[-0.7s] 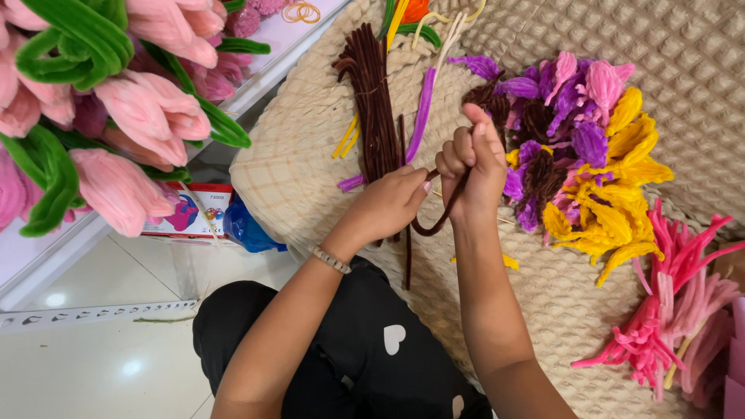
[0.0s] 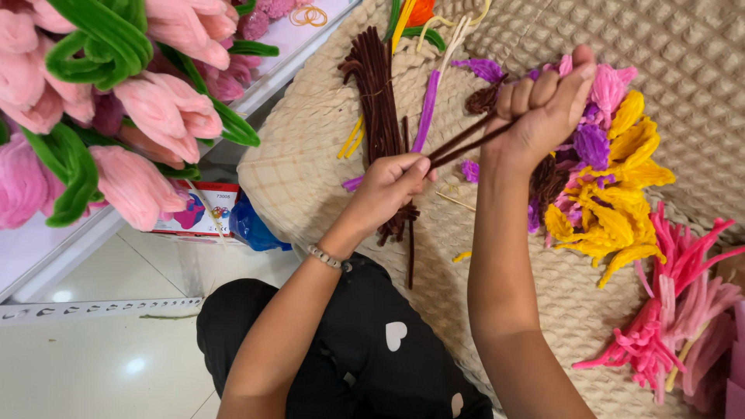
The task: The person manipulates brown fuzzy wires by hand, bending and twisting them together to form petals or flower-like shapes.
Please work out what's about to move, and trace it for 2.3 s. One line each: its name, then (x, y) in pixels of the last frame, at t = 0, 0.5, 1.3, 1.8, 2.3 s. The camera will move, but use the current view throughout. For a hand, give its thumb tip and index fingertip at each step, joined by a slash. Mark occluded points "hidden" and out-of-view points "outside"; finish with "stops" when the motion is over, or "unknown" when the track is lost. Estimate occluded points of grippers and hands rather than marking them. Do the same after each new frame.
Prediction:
brown fuzzy wires: (466, 142) (441, 133) (484, 245) (475, 195) (368, 130)
left hand: (428, 161)/(435, 184) (401, 159)/(404, 183) (436, 212)/(452, 203) (440, 191)/(440, 185) (386, 145)/(395, 147)
right hand: (591, 73)/(577, 50) (513, 79)/(557, 40) (447, 200)/(458, 213) (446, 191)/(443, 216) (411, 207)/(397, 213)

